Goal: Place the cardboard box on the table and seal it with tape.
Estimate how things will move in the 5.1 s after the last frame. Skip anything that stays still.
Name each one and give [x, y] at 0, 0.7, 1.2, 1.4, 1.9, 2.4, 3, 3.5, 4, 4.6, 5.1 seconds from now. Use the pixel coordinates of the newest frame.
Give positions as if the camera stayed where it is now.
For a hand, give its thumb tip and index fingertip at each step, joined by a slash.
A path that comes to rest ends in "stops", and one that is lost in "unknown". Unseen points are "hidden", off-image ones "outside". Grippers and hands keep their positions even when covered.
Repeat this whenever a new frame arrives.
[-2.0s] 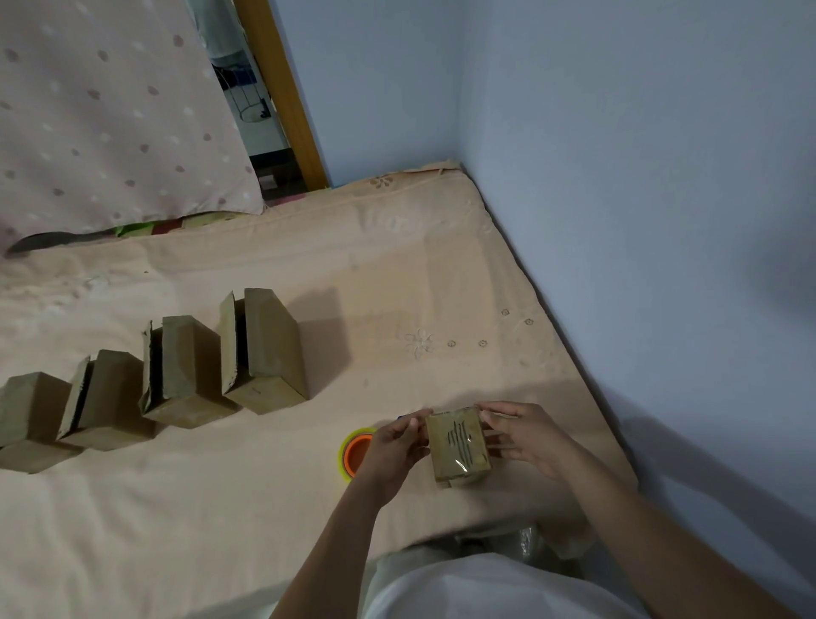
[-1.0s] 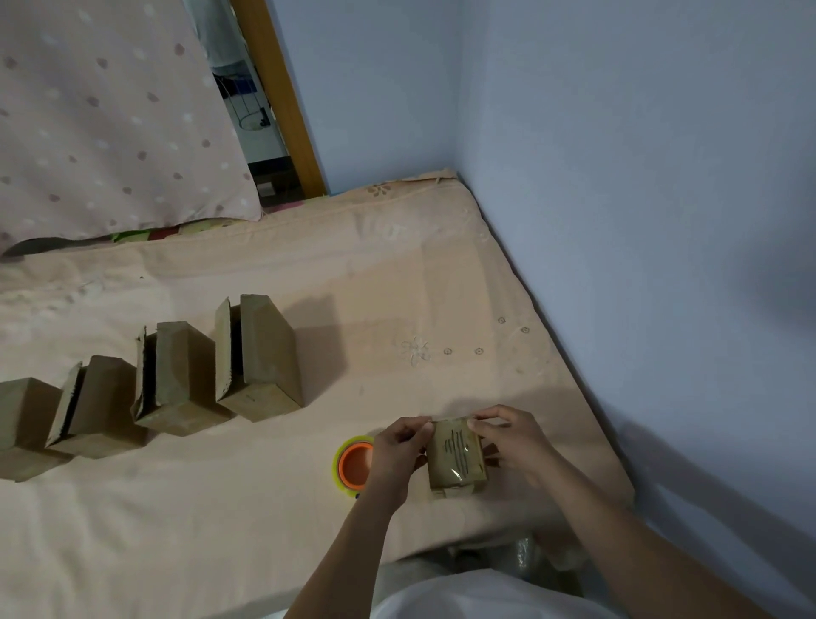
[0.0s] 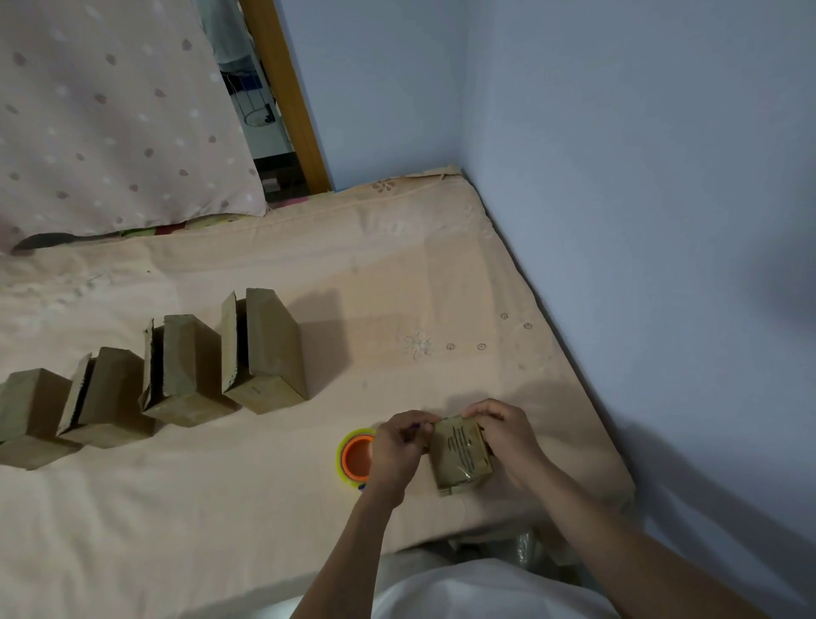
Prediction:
small cardboard box with printed text: [459, 453] [455, 455] [456, 454] [456, 455] [456, 456] [460, 446] [465, 413] [471, 415] [486, 426] [470, 432] [468, 434]
left hand: [428, 428]/[438, 423] [436, 424]/[430, 419] [425, 418]/[438, 435] [437, 416]/[440, 441] [426, 406]/[435, 440] [418, 407]/[435, 431] [463, 437]/[449, 398] [464, 399]/[459, 365] [462, 417]/[452, 414] [460, 433]/[446, 425] [413, 428]/[405, 429]
right hand: [477, 422]/[462, 419] [450, 403]/[467, 405] [467, 404]/[461, 432] [449, 407]/[455, 436] [451, 407]/[452, 435] [464, 390]/[467, 409] [477, 428]/[485, 416] [464, 425]/[466, 433] [490, 413]/[503, 404] [473, 430]/[478, 426] [470, 429]/[477, 423]

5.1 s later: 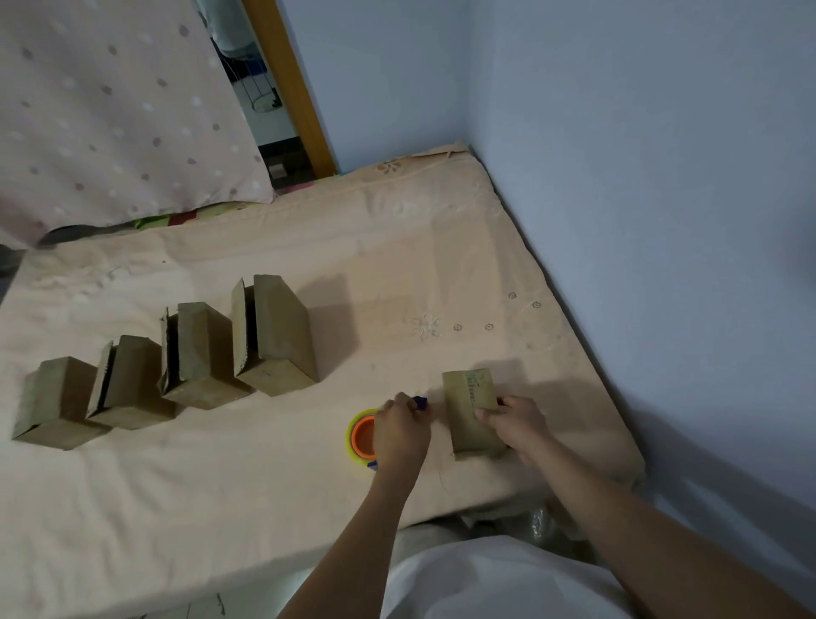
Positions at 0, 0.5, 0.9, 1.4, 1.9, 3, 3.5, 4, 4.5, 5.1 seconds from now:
blue and orange tape dispenser: [376, 433] [385, 420] [391, 424] [405, 434] [422, 434] [414, 445] [417, 448] [413, 451] [414, 453] [419, 456]
left hand: [419, 407]/[412, 409] [382, 433]/[383, 434] [367, 409]/[362, 432] [385, 413]/[378, 439] [426, 418]/[400, 436] [417, 428]/[385, 448] [421, 426]/[395, 444] [419, 429]/[394, 444] [421, 432]/[396, 446] [425, 437]/[396, 452]
right hand: [476, 408]/[483, 402] [472, 406]/[490, 406] [442, 387]/[437, 394] [449, 416]/[442, 414] [467, 413]/[467, 412] [502, 425]/[507, 423] [513, 435]/[516, 423] [507, 435]/[512, 426] [507, 435]/[511, 437] [509, 435]/[524, 440]

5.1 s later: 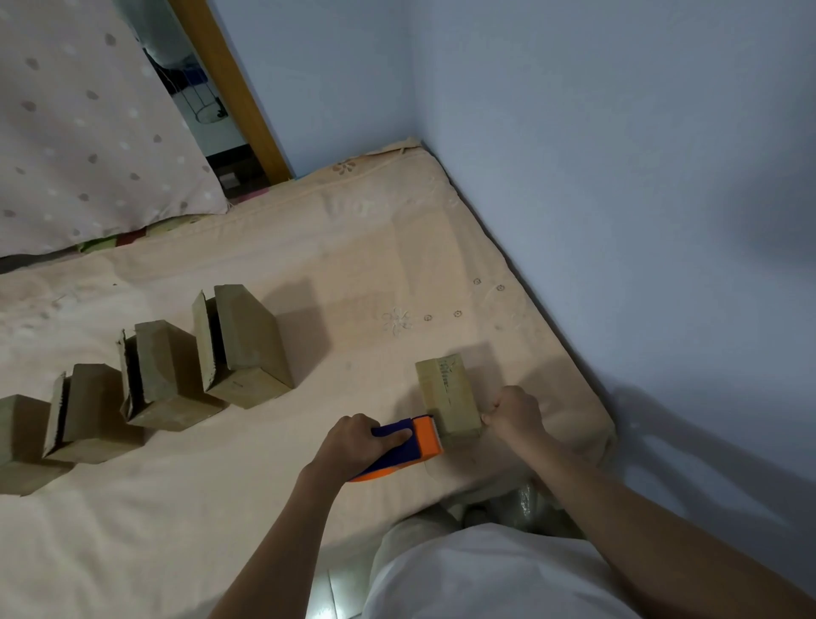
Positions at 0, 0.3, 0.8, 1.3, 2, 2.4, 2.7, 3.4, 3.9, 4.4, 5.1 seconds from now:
small cardboard box with printed text: [449, 400] [449, 400] [447, 398] [446, 399] [446, 397] [447, 398] [445, 394] [446, 397] [447, 395] [447, 392] [447, 418]
blue and orange tape dispenser: [402, 445] [401, 446] [401, 447] [379, 447] [388, 444] [352, 407] [353, 432] stops
left hand: [406, 426]/[380, 446] [405, 426]/[378, 447] [408, 429]/[378, 448] [385, 425]/[362, 441] [394, 423]/[365, 423] [366, 409]/[355, 423] [395, 433]/[400, 430] [426, 437]/[428, 434] [435, 437]/[430, 436] [416, 418]/[428, 435] [413, 405]/[419, 395]
right hand: [486, 414]/[500, 416] [487, 412]/[496, 414] [453, 420]/[470, 409] [449, 420]/[469, 408] [448, 420]/[468, 406] [450, 420]/[470, 406] [451, 419]/[471, 404] [451, 420]/[471, 407] [449, 419]/[467, 406] [447, 413]/[470, 409] [475, 393]/[464, 396]

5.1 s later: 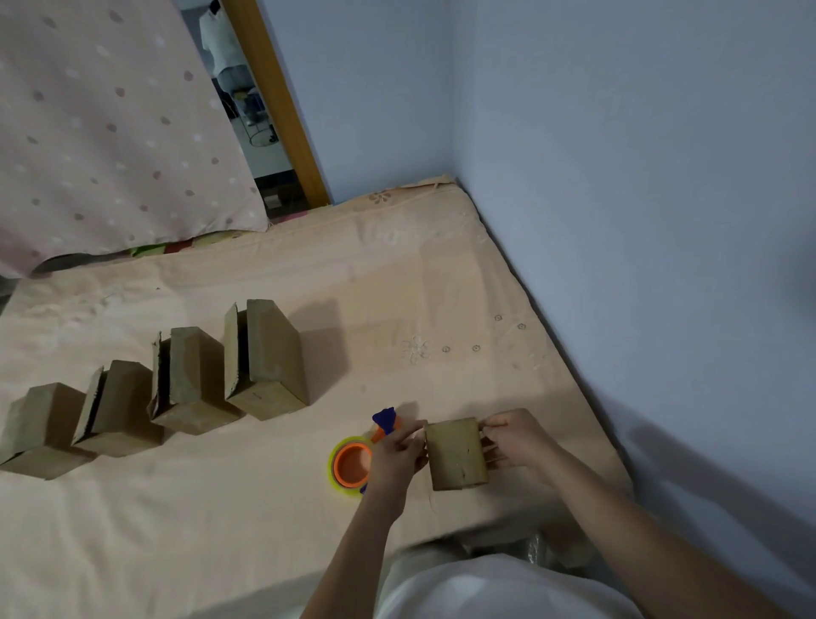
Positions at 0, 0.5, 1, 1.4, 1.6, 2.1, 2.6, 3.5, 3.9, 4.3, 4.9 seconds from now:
left hand: [422, 436]/[430, 426] [426, 426]/[426, 422] [426, 424]/[427, 422] [426, 419]/[426, 421] [427, 416]/[432, 407] [424, 417]/[433, 422] [436, 416]/[428, 427] [427, 411]/[421, 430] [424, 416]/[425, 432] [425, 417]/[420, 430] [427, 410]/[422, 430]
right hand: [487, 431]/[475, 433] [472, 420]/[470, 412] [471, 417]/[467, 414] [466, 413]/[466, 412] [470, 413]/[458, 398] [471, 416]/[457, 413] [468, 422]/[459, 416] [458, 407]/[462, 415] [461, 415]/[462, 421] [461, 410]/[469, 426] [459, 406]/[466, 429]

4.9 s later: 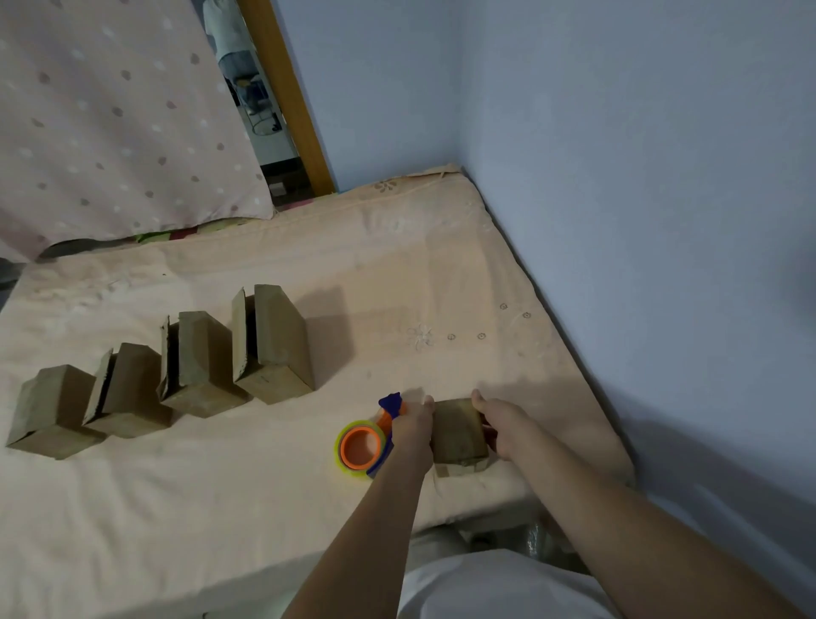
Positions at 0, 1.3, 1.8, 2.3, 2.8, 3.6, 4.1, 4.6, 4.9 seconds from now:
small cardboard box with printed text: [458, 433] [457, 415] [458, 416] [458, 418] [448, 417] [234, 464] [22, 536] outside outside
left hand: [432, 395]/[428, 415] [458, 403]/[442, 411] [459, 391]/[438, 407] [454, 416]/[447, 418] [440, 410]/[432, 418] [242, 449]/[242, 453] [55, 513]/[79, 514] outside/[16, 512] outside
right hand: [465, 391]/[470, 414] [465, 426]/[473, 413] [463, 426]/[474, 413] [460, 412]/[464, 414] [446, 404]/[455, 408] [245, 452]/[274, 440] [54, 523]/[89, 505] [1, 515]/[24, 505] outside

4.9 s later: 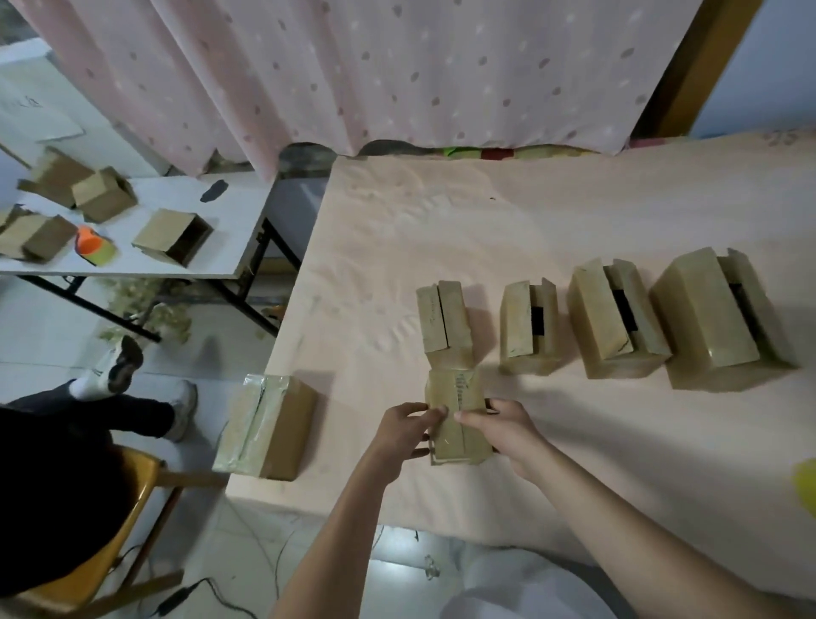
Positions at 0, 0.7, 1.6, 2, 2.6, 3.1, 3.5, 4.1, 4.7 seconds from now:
small cardboard box with printed text: [458, 416] [373, 410] [279, 432] [287, 437] [283, 446] hidden hidden hidden hidden
cardboard box sealed with shiny tape: [267, 426] [267, 426] [210, 431] [172, 432] outside outside outside hidden hidden
left hand: [446, 405]/[435, 408] [370, 402]/[368, 402] [256, 424]/[248, 412] [257, 425]/[246, 411] [271, 379]/[277, 352] [387, 347]/[391, 326] [565, 357]/[553, 330] [727, 338]/[700, 316] [729, 290]/[703, 278]
right hand: [455, 413]/[459, 406] [382, 404]/[390, 402] [299, 433]/[305, 425] [300, 439]/[311, 432] [297, 375]/[327, 362] [428, 369]/[441, 376] [629, 380]/[646, 394] [812, 354]/outside [801, 311]/[815, 314]

